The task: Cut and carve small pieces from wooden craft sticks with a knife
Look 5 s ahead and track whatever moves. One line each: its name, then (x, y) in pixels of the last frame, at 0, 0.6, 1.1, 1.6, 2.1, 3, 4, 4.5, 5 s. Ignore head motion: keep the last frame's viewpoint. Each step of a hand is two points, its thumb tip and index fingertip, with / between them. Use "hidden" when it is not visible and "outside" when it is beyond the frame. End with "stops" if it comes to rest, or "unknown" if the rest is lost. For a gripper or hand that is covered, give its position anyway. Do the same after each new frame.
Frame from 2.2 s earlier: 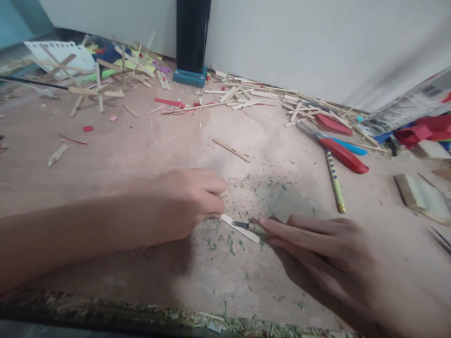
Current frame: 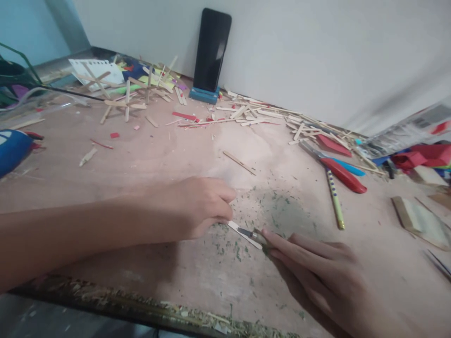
small craft knife: (261, 238) (259, 239) (261, 239) (262, 238) (260, 231) (272, 233) (273, 227) (277, 236) (270, 230)
flat wooden craft stick: (244, 235) (244, 235) (245, 235) (246, 236) (245, 236) (244, 245) (244, 232) (244, 239) (244, 224)
left hand: (217, 208)/(216, 231) (224, 209)/(218, 232) (226, 210)/(219, 231) (225, 211)/(217, 232) (219, 210)/(223, 230) (230, 226)/(225, 235) (232, 228)/(239, 235) (228, 213)/(235, 222) (227, 215)/(226, 225)
right hand: (279, 250)/(259, 234) (275, 252)/(261, 237) (278, 250)/(259, 236) (282, 248)/(262, 236) (284, 231)/(256, 225) (284, 238)/(262, 228) (285, 235)/(264, 227) (290, 238)/(267, 233) (284, 236)/(261, 229)

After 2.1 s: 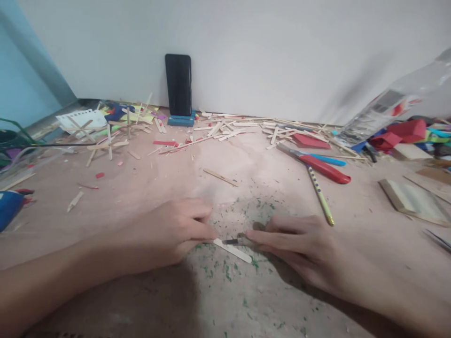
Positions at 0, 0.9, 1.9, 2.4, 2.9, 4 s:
small craft knife: (245, 242) (256, 242) (256, 236) (259, 245) (253, 239) (247, 237)
flat wooden craft stick: (232, 250) (230, 260) (228, 246) (231, 254) (229, 238) (230, 237)
left hand: (203, 228)/(211, 248) (214, 243)/(211, 254) (215, 245)/(224, 251) (211, 230)/(220, 238) (211, 232)/(213, 242) (208, 231)/(214, 245)
right hand: (267, 238)/(241, 237) (268, 245)/(246, 239) (269, 242)/(249, 237) (271, 244)/(250, 243) (266, 243)/(245, 240) (257, 242)/(236, 238)

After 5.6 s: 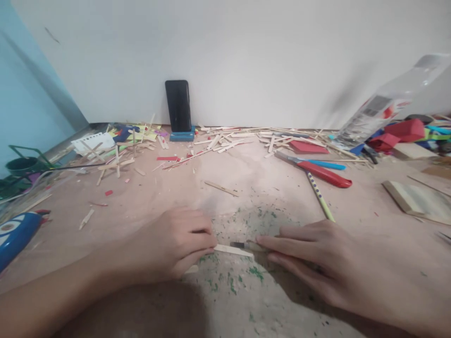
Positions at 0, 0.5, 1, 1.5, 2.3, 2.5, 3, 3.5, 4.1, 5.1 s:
small craft knife: (255, 247) (252, 255) (253, 256) (250, 253) (250, 249) (250, 249) (250, 248) (246, 249) (241, 249) (241, 248)
left hand: (214, 246)/(216, 253) (219, 255)/(223, 260) (207, 246)/(218, 260) (204, 246)/(218, 259) (204, 243)/(215, 257) (204, 243)/(215, 257) (203, 243)/(217, 257) (203, 245)/(218, 259) (204, 243)/(214, 258) (205, 242)/(213, 260)
right hand: (273, 250)/(255, 257) (268, 258)/(248, 263) (271, 259)/(245, 258) (278, 252)/(244, 253) (278, 249)/(245, 248) (282, 248)/(245, 245) (284, 246)/(247, 248) unknown

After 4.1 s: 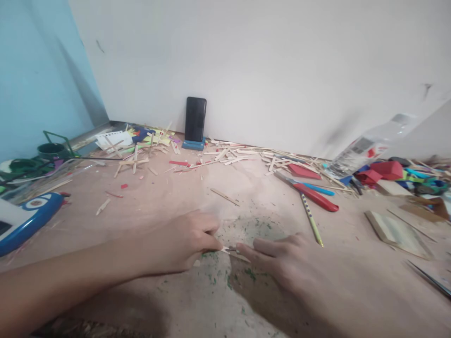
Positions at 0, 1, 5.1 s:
flat wooden craft stick: (235, 254) (233, 255) (225, 246)
left hand: (205, 242)/(213, 258) (206, 242)/(211, 259) (214, 250)/(212, 261)
right hand: (271, 268)/(269, 282) (279, 270)/(266, 276) (256, 236)/(248, 254)

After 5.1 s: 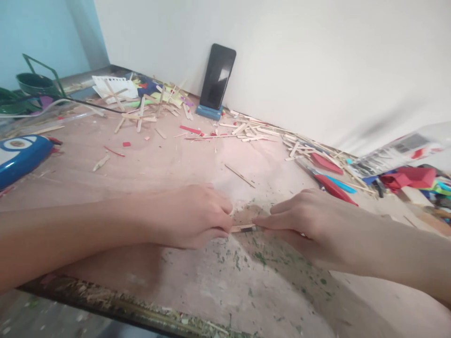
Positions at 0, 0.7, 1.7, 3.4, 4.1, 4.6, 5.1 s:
small craft knife: (258, 228) (260, 230) hidden (256, 229) (256, 230) (257, 231) (282, 248)
flat wooden craft stick: (238, 227) (238, 228) (239, 228) (239, 227) (241, 227) (243, 225) (240, 244)
left hand: (226, 230)/(222, 240) (224, 225)/(219, 242) (223, 228)/(213, 240) (222, 228)/(214, 236) (224, 229)/(218, 239) (237, 266)/(222, 268) (225, 224)/(230, 233)
right hand: (276, 223)/(261, 239) (264, 228)/(246, 234) unknown

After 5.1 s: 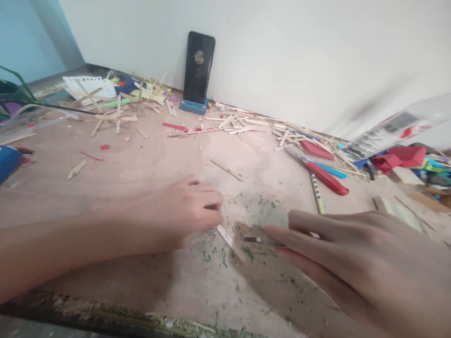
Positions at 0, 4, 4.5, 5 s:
small craft knife: (268, 240) hidden hidden (235, 239)
left hand: (212, 220)/(218, 229) (217, 237)/(211, 251) (211, 235)/(212, 251) (215, 236)/(209, 250)

